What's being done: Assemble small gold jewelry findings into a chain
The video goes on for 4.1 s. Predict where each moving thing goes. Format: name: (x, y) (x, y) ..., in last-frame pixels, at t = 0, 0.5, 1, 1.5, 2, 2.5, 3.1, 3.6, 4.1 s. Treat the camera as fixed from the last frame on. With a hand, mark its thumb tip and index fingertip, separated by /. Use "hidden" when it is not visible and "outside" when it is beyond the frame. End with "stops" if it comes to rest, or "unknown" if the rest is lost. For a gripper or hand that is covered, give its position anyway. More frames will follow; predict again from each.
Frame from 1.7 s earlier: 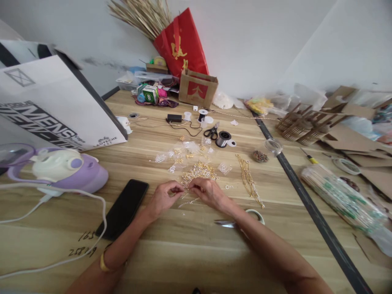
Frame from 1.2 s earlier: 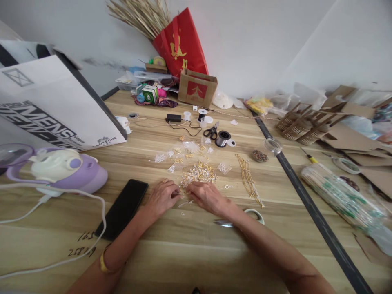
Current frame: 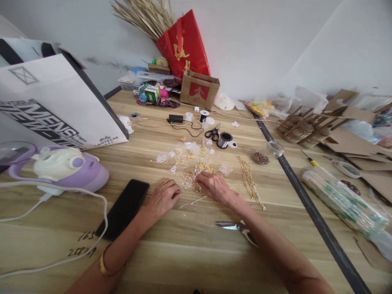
left hand: (179, 193)/(180, 195) (184, 190)/(186, 196) (156, 207)/(154, 192) (138, 204)/(119, 191) (139, 201)/(119, 188) (140, 202)/(115, 191) (133, 213)/(111, 203) stops
right hand: (199, 181)/(199, 184) (187, 215)/(189, 215) (182, 242)/(187, 244) (182, 242)/(188, 244) (183, 242)/(188, 244) (183, 242)/(185, 242) stops

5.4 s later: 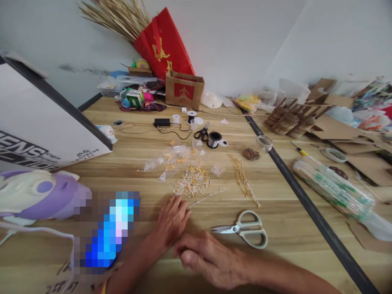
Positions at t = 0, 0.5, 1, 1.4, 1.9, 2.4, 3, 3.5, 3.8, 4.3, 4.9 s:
left hand: (188, 209)/(187, 210) (189, 210)/(187, 210) (183, 214)/(186, 212) (177, 213)/(177, 215) (172, 215)/(175, 218) (173, 208)/(174, 214) (166, 217)/(168, 212) (128, 221)/(101, 209) (128, 219)/(98, 210) (128, 217)/(102, 210) (145, 211)/(132, 195)

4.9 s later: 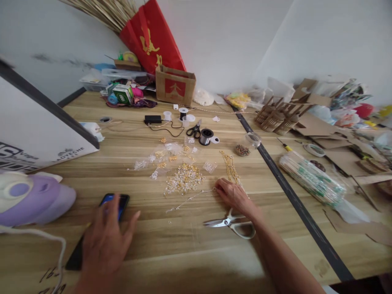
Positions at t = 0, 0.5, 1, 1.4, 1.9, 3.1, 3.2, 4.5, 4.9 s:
left hand: (136, 210)/(121, 194) (173, 207)/(177, 211) (172, 203)/(173, 208) (175, 200)/(174, 201) (174, 203)/(174, 200) (162, 207)/(163, 209) (161, 209)/(161, 211) (186, 208)/(188, 214) (187, 208)/(190, 213)
right hand: (218, 190)/(217, 190) (218, 190)/(218, 192) (219, 189)/(219, 190) (219, 184)/(218, 183) (219, 187)/(218, 187) (217, 193)/(218, 195) (218, 193)/(218, 195) (202, 200)/(201, 201) (202, 208)/(203, 214)

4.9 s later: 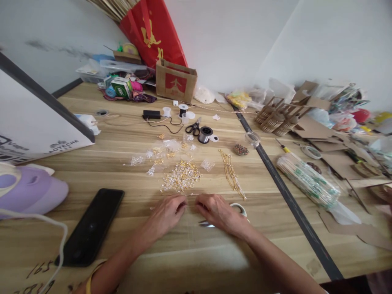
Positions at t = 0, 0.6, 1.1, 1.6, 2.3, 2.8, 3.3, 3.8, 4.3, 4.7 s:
thin beaded gold chain: (183, 194) (181, 198) (179, 197) (177, 198) (178, 198) (184, 198) (189, 199) (192, 200) stops
left hand: (183, 206)/(186, 211) (186, 220)/(203, 221) (187, 220)/(200, 217) (189, 223)/(201, 215) (188, 215)/(204, 212) (200, 193)/(199, 178) (201, 194)/(203, 204) (195, 195)/(196, 205) (201, 200)/(196, 215) (200, 197)/(199, 209)
right hand: (199, 206)/(199, 212) (204, 213)/(201, 216) (210, 201)/(209, 204) (187, 192)/(191, 193) (203, 166)/(205, 172) (204, 167)/(206, 172) (206, 172)/(209, 177) (210, 178)/(213, 185) (211, 194)/(203, 188) (203, 198)/(200, 203)

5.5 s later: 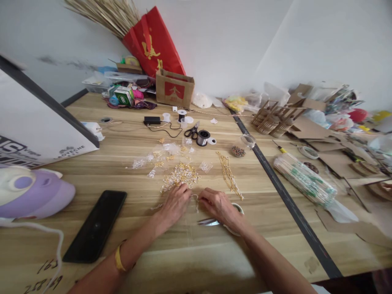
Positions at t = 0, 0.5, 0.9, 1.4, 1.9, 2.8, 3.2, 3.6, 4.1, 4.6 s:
left hand: (188, 195)/(190, 199) (186, 194)/(187, 199) (195, 203)/(193, 209) (197, 207)/(195, 211) (194, 205)/(193, 209) (191, 203)/(193, 206) (191, 204)/(196, 202) (195, 202)/(197, 205) stops

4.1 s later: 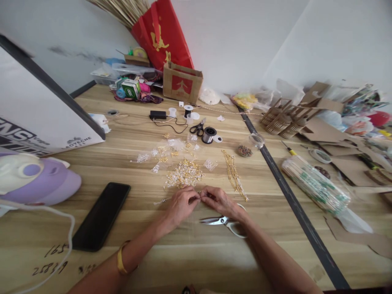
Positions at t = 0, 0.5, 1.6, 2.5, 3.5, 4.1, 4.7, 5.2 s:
left hand: (199, 199)/(201, 202) (198, 200)/(201, 203) (196, 200)/(199, 204) (196, 201)/(199, 204) (196, 200)/(198, 205) (195, 202)/(198, 205) (192, 201)/(194, 206) (191, 201)/(193, 206)
right hand: (202, 199)/(202, 201) (201, 199)/(202, 201) (198, 202)/(203, 205) (199, 202)/(202, 205) (198, 202)/(201, 204) (198, 203)/(201, 205) (200, 197)/(201, 200) (196, 207)/(193, 199)

